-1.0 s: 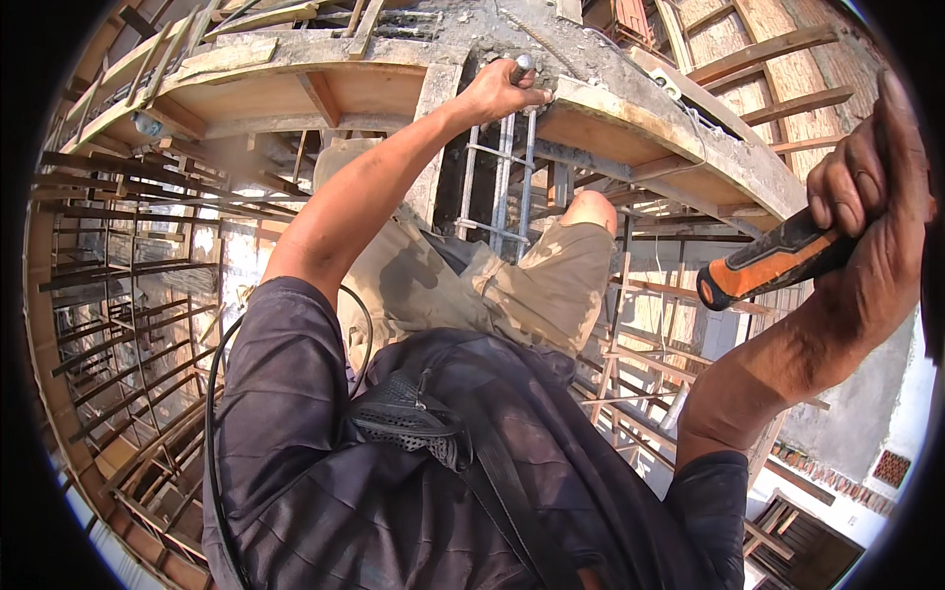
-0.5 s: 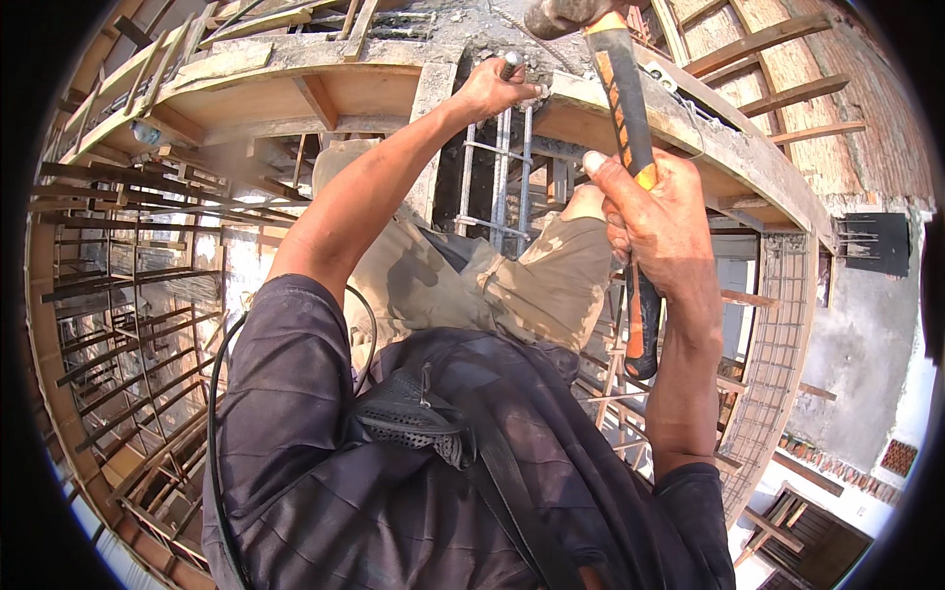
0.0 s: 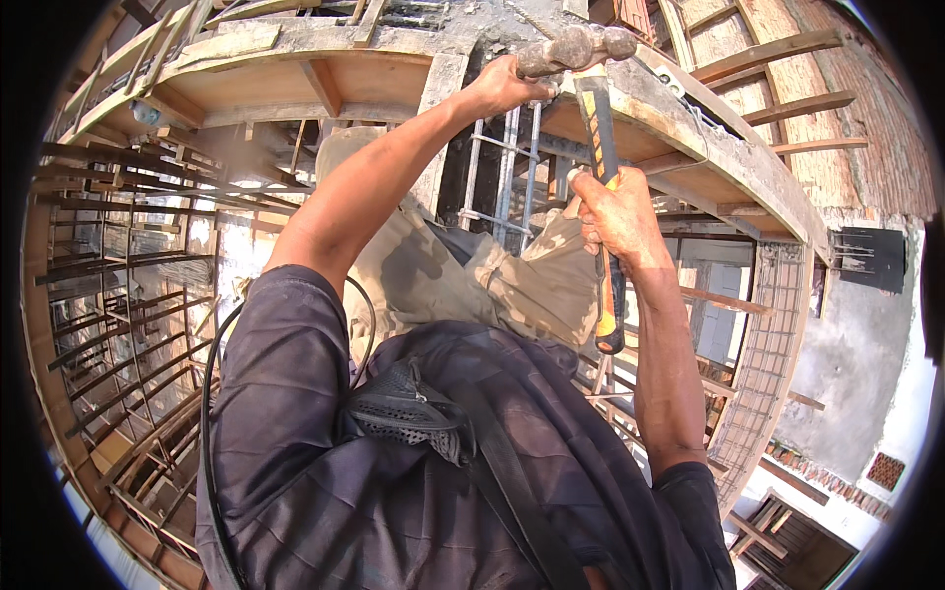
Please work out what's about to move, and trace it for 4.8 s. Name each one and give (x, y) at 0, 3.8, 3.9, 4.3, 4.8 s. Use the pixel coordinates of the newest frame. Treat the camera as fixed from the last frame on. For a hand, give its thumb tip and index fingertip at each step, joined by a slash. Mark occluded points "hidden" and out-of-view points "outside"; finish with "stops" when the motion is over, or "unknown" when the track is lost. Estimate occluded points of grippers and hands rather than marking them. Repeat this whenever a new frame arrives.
ball-peen hammer with orange and black handle: (602, 152) (908, 184) (836, 167) (589, 171) (606, 296)
steel chisel: (518, 71) (512, 70) (507, 74) (502, 67) (485, 84)
left hand: (556, 93)/(518, 87) (538, 100)/(511, 88) (531, 103)/(505, 91) (540, 95)/(529, 75) (536, 80)/(499, 107)

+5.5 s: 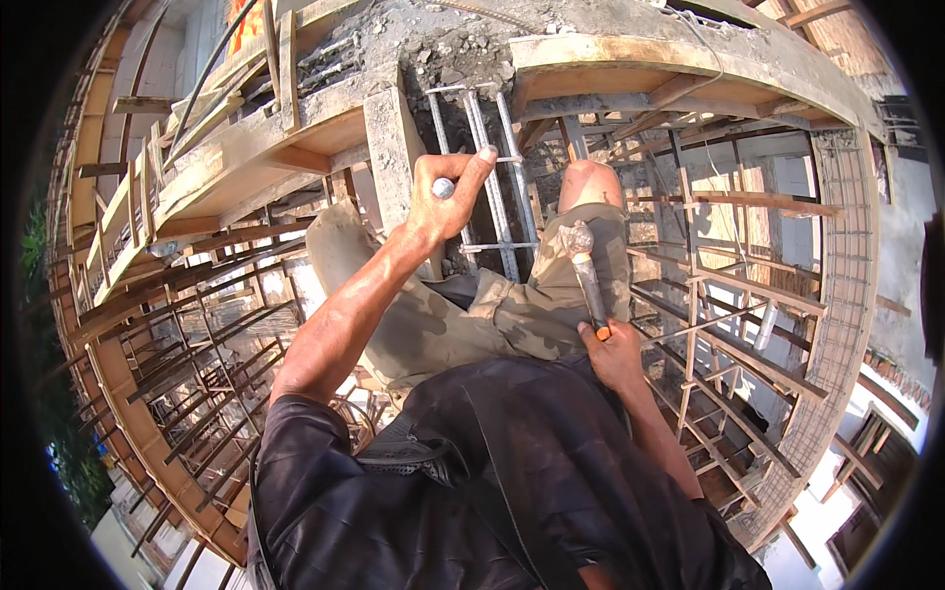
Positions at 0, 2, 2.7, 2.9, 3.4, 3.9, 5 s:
ball-peen hammer with orange and black handle: (592, 295) (627, 285) (644, 273) (689, 276) (633, 289) (613, 269) (607, 271)
steel chisel: (443, 192) (513, 234) (547, 168) (537, 162) (510, 155) (511, 148) hidden
left hand: (493, 149)/(464, 191) (588, 231)/(559, 248) (588, 168)/(568, 158) (578, 172)/(538, 178) (553, 171)/(544, 150) (550, 166)/(531, 160) (544, 170)/(513, 157)
right hand: (583, 325)/(594, 342) (600, 312)/(613, 332) (608, 293)/(619, 318) (635, 289)/(646, 319) (601, 315)/(619, 345) (589, 302)/(609, 329) (576, 293)/(594, 315)

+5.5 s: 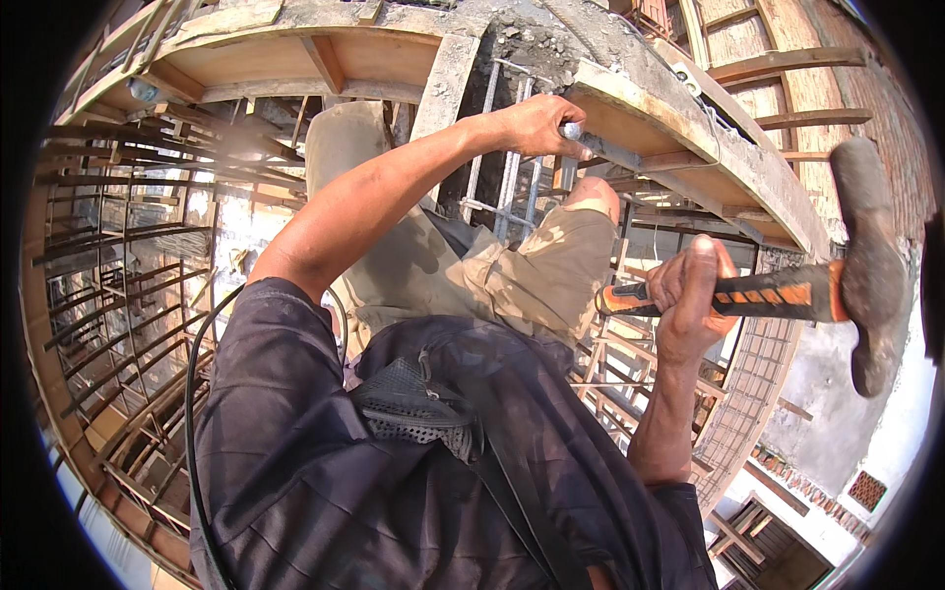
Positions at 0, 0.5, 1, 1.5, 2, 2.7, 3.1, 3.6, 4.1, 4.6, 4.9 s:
ball-peen hammer with orange and black handle: (760, 294) (606, 276) (582, 310) (570, 302) (585, 309) (624, 263) (759, 334) (845, 396) (806, 327) (637, 267) (781, 297)
steel chisel: (569, 131) (546, 137) (554, 160) (528, 68) (570, 130) (578, 136) (582, 140) (566, 134) (553, 130) (546, 133) (540, 118)
left hand: (588, 158)/(556, 133) (588, 138)/(564, 141) (596, 155)/(559, 164) (579, 50)/(539, 74) (613, 147)/(585, 139) (606, 162)/(584, 154) (605, 160)/(583, 152) (591, 151)/(551, 152) (581, 144)/(557, 143) (573, 149)/(551, 149) (578, 130)/(552, 132)
right hand: (704, 240)/(688, 278) (581, 299)/(591, 317) (563, 329)/(569, 348) (552, 319)/(560, 340) (565, 323)/(569, 345) (595, 280)/(598, 303) (722, 279)/(700, 313) (844, 328)/(804, 368) (757, 302)/(740, 319) (598, 292)/(605, 314) (737, 230)/(711, 263)

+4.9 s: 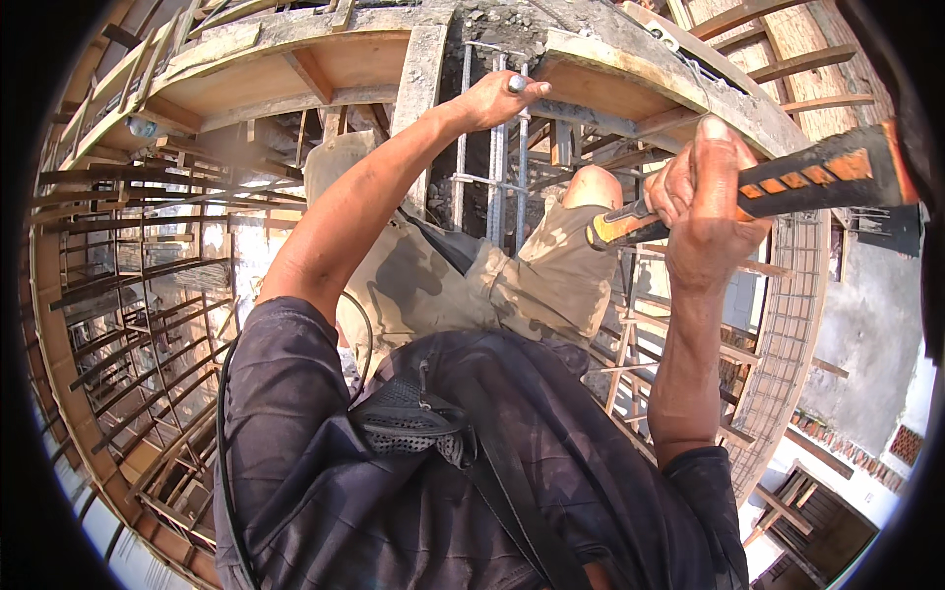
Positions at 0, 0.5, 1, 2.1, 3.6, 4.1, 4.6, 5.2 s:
ball-peen hammer with orange and black handle: (775, 186) (863, 198) (660, 164) (564, 180) (588, 297) (583, 292) stops
steel chisel: (515, 84) (522, 94) (499, 89) (489, 94) (469, 73) (483, 88) (474, 88) (500, 140)
left hand: (552, 87)/(531, 97) (555, 99)/(528, 113) (532, 88)/(518, 99) (518, 101)/(511, 106) (493, 36)/(481, 60) (515, 70)/(492, 101) (500, 71)/(488, 102) (528, 126)/(499, 152)
right hand: (707, 124)/(690, 164) (799, 120)/(786, 181) (615, 195)/(623, 218) (557, 214)/(565, 215) (571, 323)/(579, 340) (568, 319)/(574, 335) stops

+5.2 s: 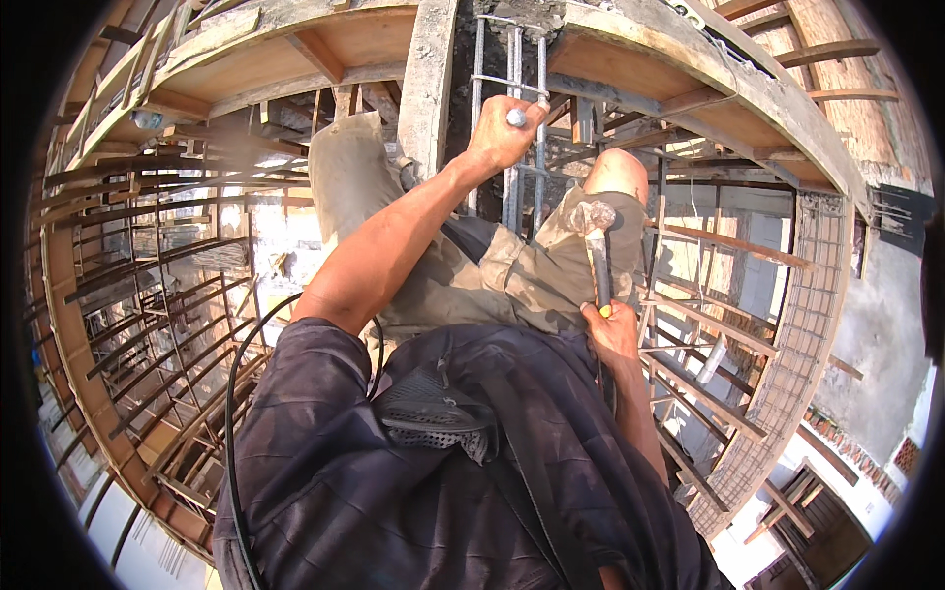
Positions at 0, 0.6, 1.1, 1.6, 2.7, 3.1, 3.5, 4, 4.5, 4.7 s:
ball-peen hammer with orange and black handle: (600, 277) (602, 275) (603, 274) (640, 251) (689, 208) (612, 163) (861, 192) (869, 220) (700, 131) (855, 144)
steel chisel: (515, 119) (504, 70) (500, 46) (512, 44) (548, 64) (539, 38) (544, 39) (539, 41) (519, 44) (523, 37)
left hand: (545, 105)/(514, 132) (530, 49)/(514, 77) (532, 36)/(510, 67) (545, 43)/(526, 66) (579, 64)/(551, 84) (574, 55)/(547, 59) (576, 51)/(556, 61) (569, 50)/(547, 60) (549, 52)/(530, 60) (557, 52)/(534, 61)
right hand: (586, 308)/(592, 323) (586, 306)/(594, 319) (589, 304)/(596, 319) (608, 270)/(617, 291) (631, 220)/(641, 245) (585, 189)/(599, 210) (790, 87)/(762, 166) unknown

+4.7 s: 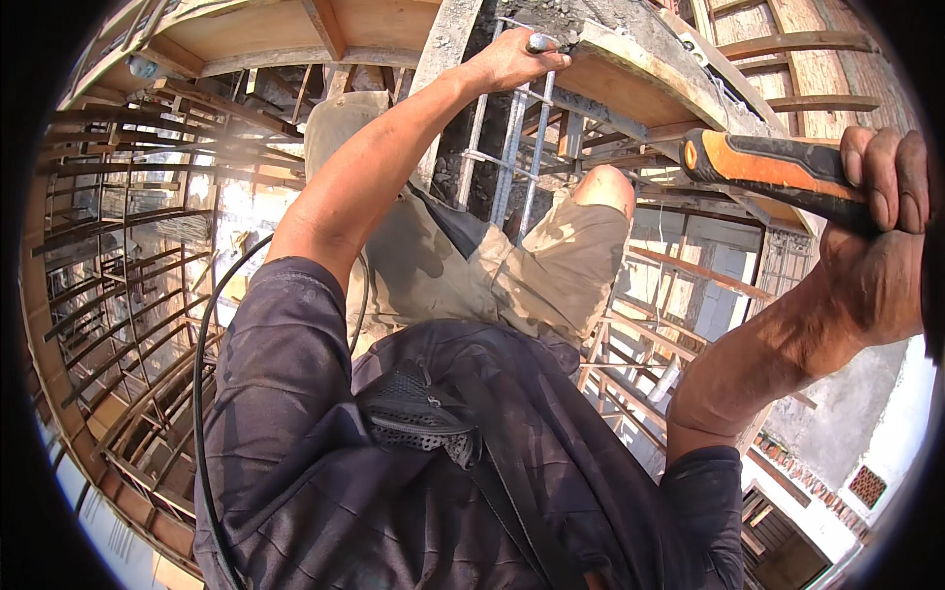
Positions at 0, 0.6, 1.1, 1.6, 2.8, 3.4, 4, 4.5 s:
ball-peen hammer with orange and black handle: (842, 180) (855, 169) (814, 170) (565, 147) (682, 128) (639, 129) (791, 143) (592, 226)
steel chisel: (537, 44) (524, 42) (501, 42) hidden (535, 52) (525, 51) (505, 51) (504, 75)
left hand: (569, 64)/(543, 69) (556, 60)/(521, 68) (543, 56)/(506, 64) (536, 74)/(525, 65) (546, 75)/(515, 64) (549, 77)/(535, 70) (531, 81)/(509, 71) (547, 98)/(518, 108)

